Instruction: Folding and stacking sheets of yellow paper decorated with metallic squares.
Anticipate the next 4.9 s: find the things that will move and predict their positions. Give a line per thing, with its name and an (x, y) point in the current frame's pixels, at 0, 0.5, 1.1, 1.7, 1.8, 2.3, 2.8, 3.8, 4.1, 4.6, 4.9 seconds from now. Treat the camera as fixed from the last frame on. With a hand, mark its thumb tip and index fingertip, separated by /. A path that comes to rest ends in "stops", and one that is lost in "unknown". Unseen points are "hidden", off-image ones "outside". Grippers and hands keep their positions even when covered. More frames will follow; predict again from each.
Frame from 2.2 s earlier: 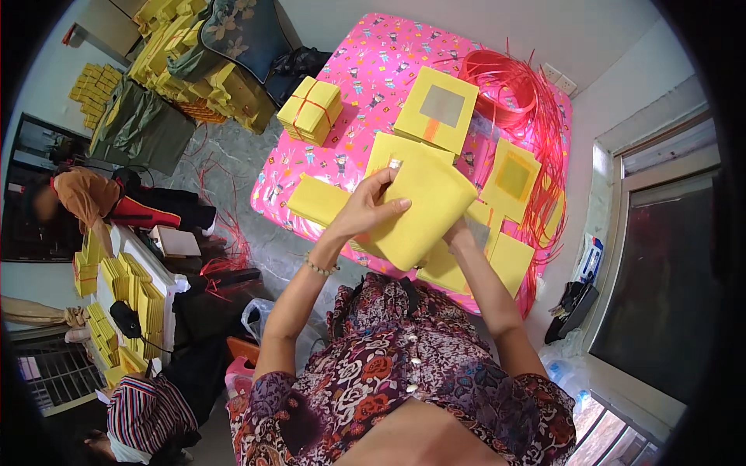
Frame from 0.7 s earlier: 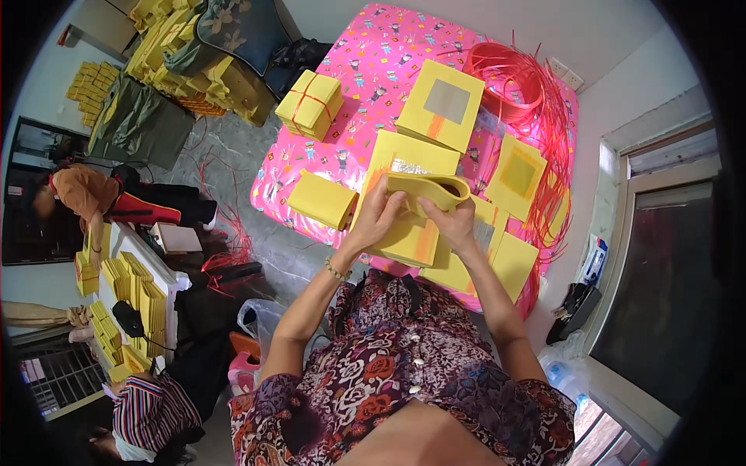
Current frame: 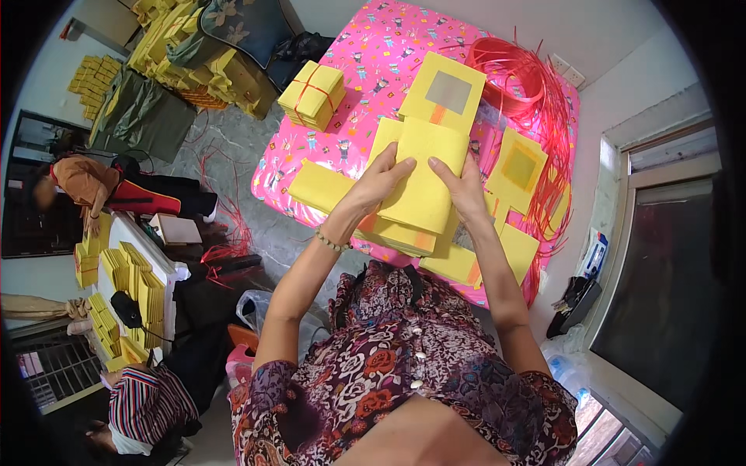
yellow paper sheets with foil square: (424, 174) (431, 180) (434, 189) (398, 213) (387, 219) (325, 240) (346, 232) (349, 234) (344, 234) (297, 209) (277, 185)
left hand: (415, 157)/(417, 146) (419, 173)/(414, 150) (411, 186)/(403, 157) (391, 199)/(386, 170) (390, 199)/(385, 173) (372, 203)/(371, 182) (367, 199)/(364, 176) (364, 216)/(361, 195) (363, 224)/(359, 200) (326, 207)/(323, 184) (285, 179)/(292, 167)
right hand: (431, 159)/(442, 142) (431, 175)/(450, 147) (450, 170)/(443, 158) (426, 186)/(418, 193) (424, 187)/(417, 192) (399, 212)/(392, 208) (401, 225)/(399, 224) (409, 197)/(407, 201) (406, 205)/(402, 205) (403, 222)/(397, 218) (429, 213)/(426, 209)

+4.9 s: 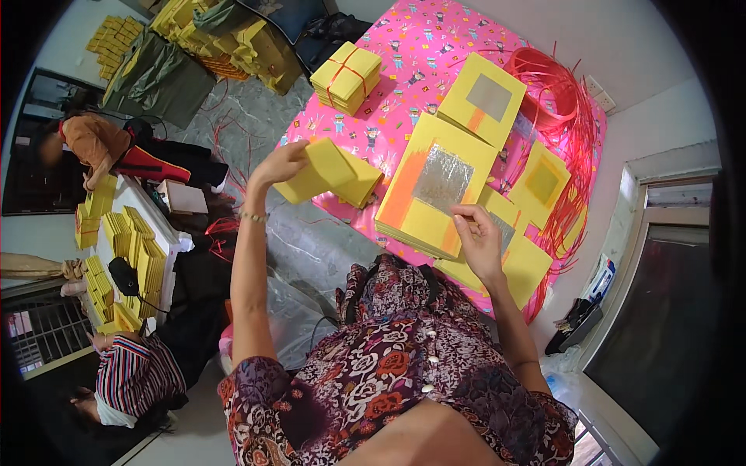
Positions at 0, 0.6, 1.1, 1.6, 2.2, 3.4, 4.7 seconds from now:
yellow paper sheets with foil square: (315, 170) (348, 175) stops
yellow paper sheets with foil square: (442, 182) (442, 182) (442, 182) (449, 179) (449, 181) (454, 177) (455, 150)
left hand: (309, 160)/(317, 147) (347, 169)/(360, 161) (355, 161)/(365, 150) (394, 232)/(403, 206) (393, 226)/(398, 207) (396, 215)/(393, 194) (446, 202)/(463, 166)
right hand: (457, 217)/(453, 212) (463, 223)/(460, 217) (442, 247)/(449, 233) (443, 241)/(447, 238) (447, 232)/(448, 233) (453, 216)/(456, 215) (454, 136)/(455, 128)

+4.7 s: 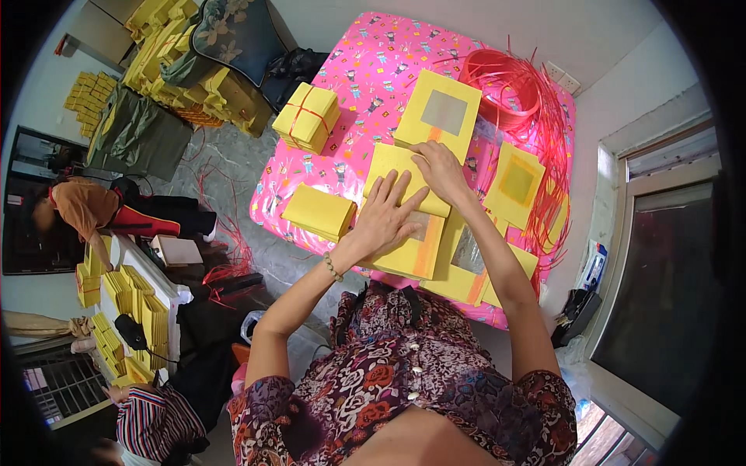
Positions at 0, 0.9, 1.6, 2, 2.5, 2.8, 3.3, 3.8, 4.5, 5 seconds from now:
yellow paper sheets with foil square: (408, 178) (407, 179) (406, 179) (406, 178) (412, 178) (411, 180) (413, 182) (412, 182) (413, 186) (394, 191)
left hand: (417, 225)/(427, 187) (415, 232)/(415, 196) (413, 235)/(413, 195) (412, 235)/(412, 196) (413, 233)/(414, 196) (412, 234)/(411, 196) (399, 236)/(394, 197) (393, 239)/(381, 197) (383, 224)/(381, 193) (388, 191)/(357, 160)
right hand: (415, 158)/(416, 150) (411, 159)/(406, 147) (409, 160)/(406, 148) (416, 173)/(414, 155) (423, 230)/(424, 203) (421, 245)/(420, 209) (411, 244)/(412, 206) (419, 246)/(413, 211) (428, 213)/(424, 195) (420, 202)/(419, 189)

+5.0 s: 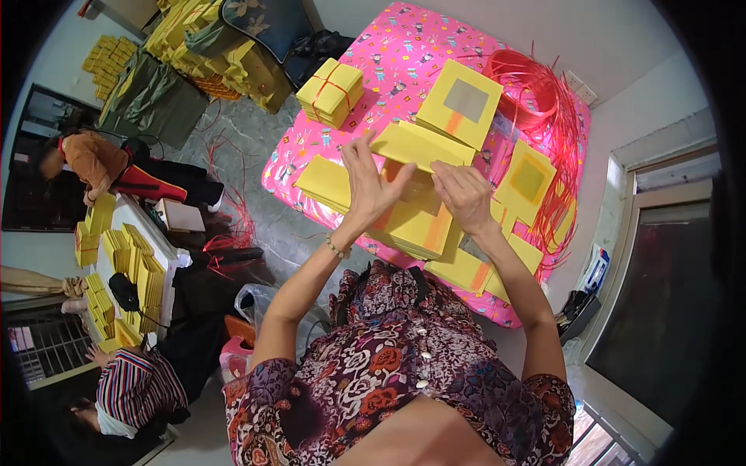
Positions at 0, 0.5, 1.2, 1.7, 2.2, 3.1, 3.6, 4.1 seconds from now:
yellow paper sheets with foil square: (422, 151) (349, 155) (331, 182) stops
yellow paper sheets with foil square: (416, 198) (416, 198) (416, 198) (416, 198) (424, 180) (426, 183) (428, 175) (431, 156)
left hand: (406, 166)/(380, 131) (328, 158)/(316, 146) (315, 187)/(304, 179) (313, 185)/(297, 174) (373, 224)/(374, 204) (375, 227)/(378, 211) (386, 210)/(380, 184) (435, 207)/(443, 170)
right hand: (437, 180)/(437, 166) (407, 208)/(405, 193) (447, 227)/(443, 213) (430, 252)/(434, 232) (431, 240)/(432, 235) (433, 231)/(434, 230) (443, 208)/(444, 205) (457, 144)/(462, 144)

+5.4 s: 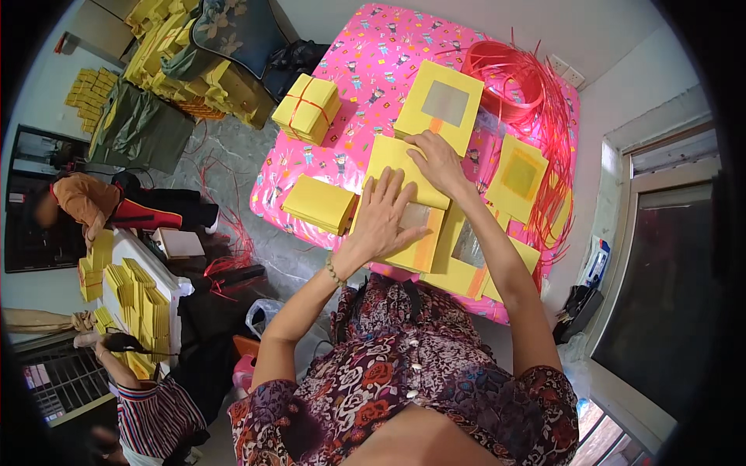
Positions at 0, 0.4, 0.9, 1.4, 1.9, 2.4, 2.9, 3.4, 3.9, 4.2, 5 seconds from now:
yellow paper sheets with foil square: (409, 171) (408, 170) (411, 170) (412, 171) (412, 170) (411, 170) (413, 171) (413, 169) (399, 171) (345, 167) (322, 198)
left hand: (426, 226)/(413, 182) (420, 230)/(412, 186) (417, 230)/(411, 186) (409, 233)/(399, 192) (405, 233)/(398, 190) (401, 235)/(390, 193) (397, 232)/(392, 195) (388, 218)/(388, 188) (390, 176)/(362, 163) (328, 178)/(316, 167) (311, 204)/(302, 198)
right hand: (410, 152)/(410, 141) (411, 155)/(410, 142) (426, 211)/(424, 194) (430, 222)/(425, 195) (425, 231)/(421, 197) (411, 237)/(405, 201) (424, 234)/(418, 201) (426, 212)/(425, 186) (416, 205)/(415, 192) (413, 217)/(411, 203) (434, 226)/(430, 217)

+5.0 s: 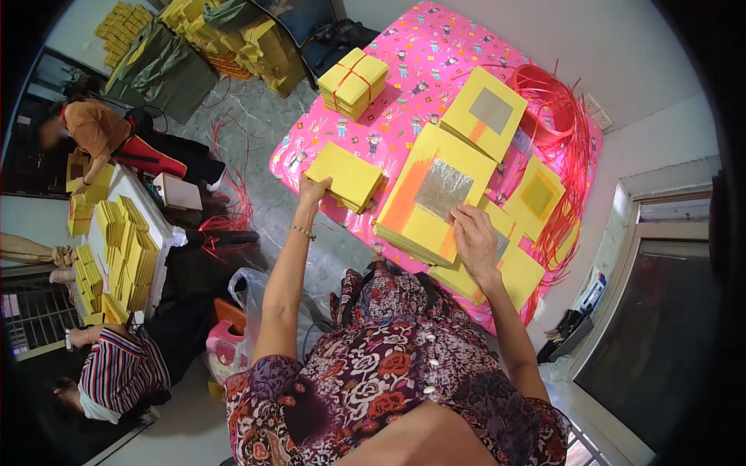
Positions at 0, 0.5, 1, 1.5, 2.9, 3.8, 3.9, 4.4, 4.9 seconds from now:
yellow paper sheets with foil square: (442, 190) (442, 190) (442, 190) (442, 190) (455, 189) (461, 161) (460, 160) (454, 160) (453, 161)
left hand: (331, 177)/(322, 170) (333, 184)/(311, 176) (331, 178)/(302, 168) (354, 180)/(354, 173) (391, 218)/(387, 209) (456, 220)/(465, 179) (458, 218)/(465, 178) unknown
right hand: (459, 223)/(457, 212) (459, 228)/(459, 215) (436, 255)/(443, 236) (440, 244)/(441, 241) (443, 233)/(445, 231) (473, 142)/(476, 140) (466, 143)/(464, 137) (460, 143)/(455, 135) (459, 144)/(455, 136)

